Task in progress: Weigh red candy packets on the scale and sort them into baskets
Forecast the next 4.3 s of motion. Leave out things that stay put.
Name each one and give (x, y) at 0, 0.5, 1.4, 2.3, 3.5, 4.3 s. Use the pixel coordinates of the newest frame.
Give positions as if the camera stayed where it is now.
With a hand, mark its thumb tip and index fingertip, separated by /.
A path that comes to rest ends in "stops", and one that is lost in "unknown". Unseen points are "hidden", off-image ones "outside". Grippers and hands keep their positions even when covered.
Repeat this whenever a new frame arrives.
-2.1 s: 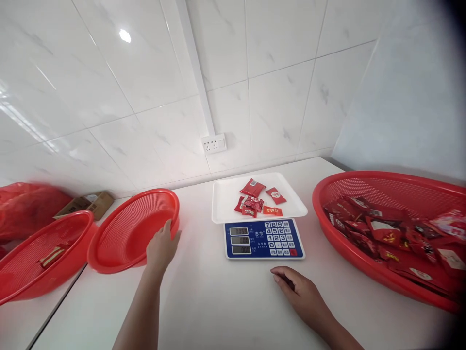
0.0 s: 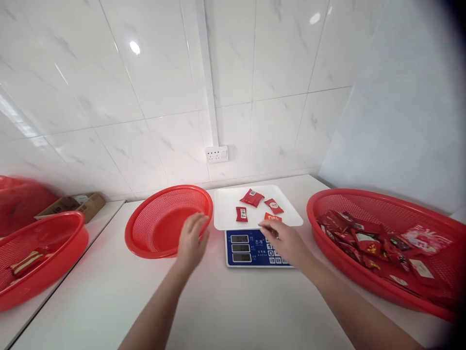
large red packet with barcode: (252, 197) (252, 197) (222, 188) (162, 228) stops
red packet with round white logo: (274, 206) (274, 206) hidden (272, 204) (179, 230) (179, 230)
orange-red Tipo packet: (273, 219) (273, 219) (273, 219) (273, 219) (247, 203) (159, 240)
small red packet with white label: (242, 214) (234, 209) (166, 241) stops
bunch of small red-and-white packets: (210, 215) (189, 227) stops
left hand: (207, 229)/(209, 220) (228, 268)/(235, 265) (203, 243)/(190, 227) (203, 242)/(196, 228) (203, 243)/(196, 229) (209, 242)/(201, 227)
right hand: (261, 228)/(257, 229) (233, 213)/(230, 211) (221, 195)/(221, 182) (267, 209)/(266, 201) (243, 202)/(239, 200) (376, 272)/(359, 244)

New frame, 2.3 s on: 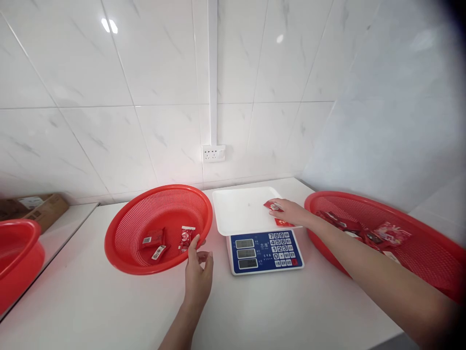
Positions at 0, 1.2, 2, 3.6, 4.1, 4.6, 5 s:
red packet with round white logo: (273, 206) (174, 237) stops
orange-red Tipo packet: (284, 223) (252, 206) (147, 253) stops
left hand: (209, 251)/(198, 235) (208, 252)/(198, 236) (216, 251)/(203, 234) (216, 253)/(211, 247) stops
right hand: (270, 211)/(267, 203) (251, 205)/(245, 202) (372, 268)/(351, 242) unknown

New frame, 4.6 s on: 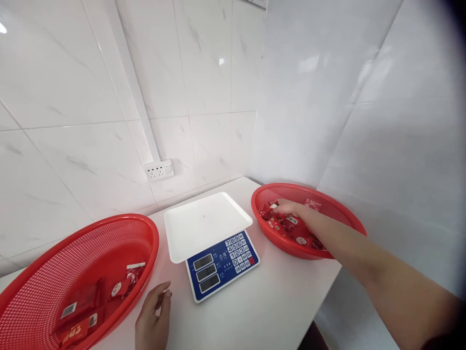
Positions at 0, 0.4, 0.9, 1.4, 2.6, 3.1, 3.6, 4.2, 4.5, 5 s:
puffy red candy packet: hidden hidden hidden hidden hidden (242, 209) (198, 227) stops
red packet with white lettering: hidden hidden hidden hidden hidden (251, 206) (202, 226) (209, 238) stops
slim red-and-yellow candy: hidden hidden hidden hidden hidden (244, 194) (213, 201) (224, 205) (220, 208) (212, 217)

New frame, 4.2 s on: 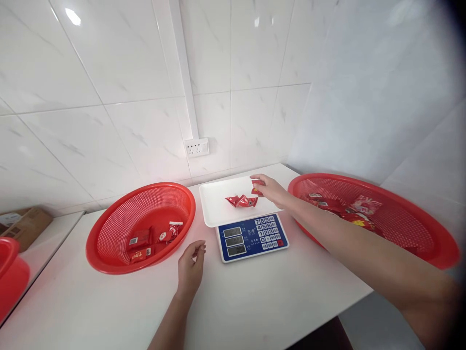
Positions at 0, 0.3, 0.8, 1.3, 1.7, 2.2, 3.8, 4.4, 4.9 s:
red packet with white lettering: (247, 201) (247, 201) (247, 201) (246, 209) stops
slim red-and-yellow candy: (257, 187) (253, 189) (245, 196) stops
pink-and-red packet: (366, 205) (366, 205) (366, 205) (366, 205) (366, 205) (366, 205) (359, 201) (355, 206) (356, 206)
right hand: (253, 186)/(249, 178) (250, 193)/(244, 184) (246, 188)/(246, 182) (243, 213)/(236, 212) (242, 205)/(232, 204) (314, 195)/(306, 187) (349, 215)/(347, 204) (347, 214)/(350, 202) unknown

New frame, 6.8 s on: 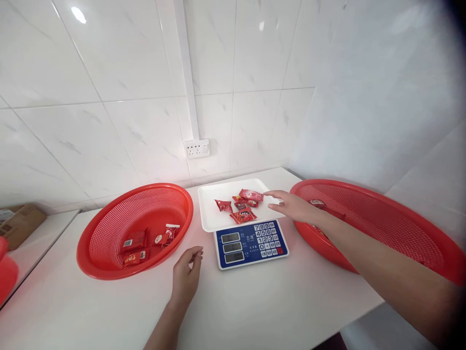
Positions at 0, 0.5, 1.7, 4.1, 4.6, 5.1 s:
red plastic basket: (135, 230) (135, 230) (140, 225) (34, 249) (34, 249) (27, 254)
red plastic basket: (6, 272) (6, 272) (6, 272) (103, 317) (127, 268) (142, 237)
left hand: (200, 253)/(202, 250) (199, 253)/(203, 249) (182, 242)/(174, 230) (73, 264)/(52, 268) unknown
right hand: (268, 204)/(262, 194) (292, 250)/(283, 241) (291, 254)/(288, 246) (291, 258)/(286, 249) stops

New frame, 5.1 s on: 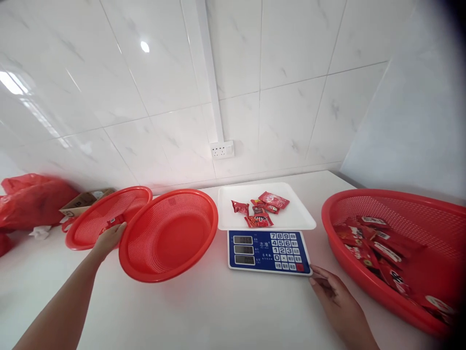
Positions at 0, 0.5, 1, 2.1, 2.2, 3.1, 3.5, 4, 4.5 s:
red plastic basket: (105, 219) (102, 222) (95, 223) stops
puffy red candy packet: (240, 207) (240, 207) (240, 207) (205, 199) (192, 201) (162, 242) stops
red packet with white lettering: (258, 221) (258, 221) (258, 221) (258, 221) (258, 221) (250, 217) (196, 199) (167, 221) (167, 221)
small dark red packet: (258, 210) (258, 210) (258, 210) (258, 210) (258, 210) (258, 210) (258, 210) (247, 205) hidden
right hand: (311, 278)/(309, 267) (311, 279)/(308, 268) (312, 278)/(309, 269) (311, 278)/(308, 268) (311, 278)/(308, 268) (248, 215)/(252, 221) (230, 181)/(229, 181) (239, 205)/(237, 206) (255, 204)/(254, 197)

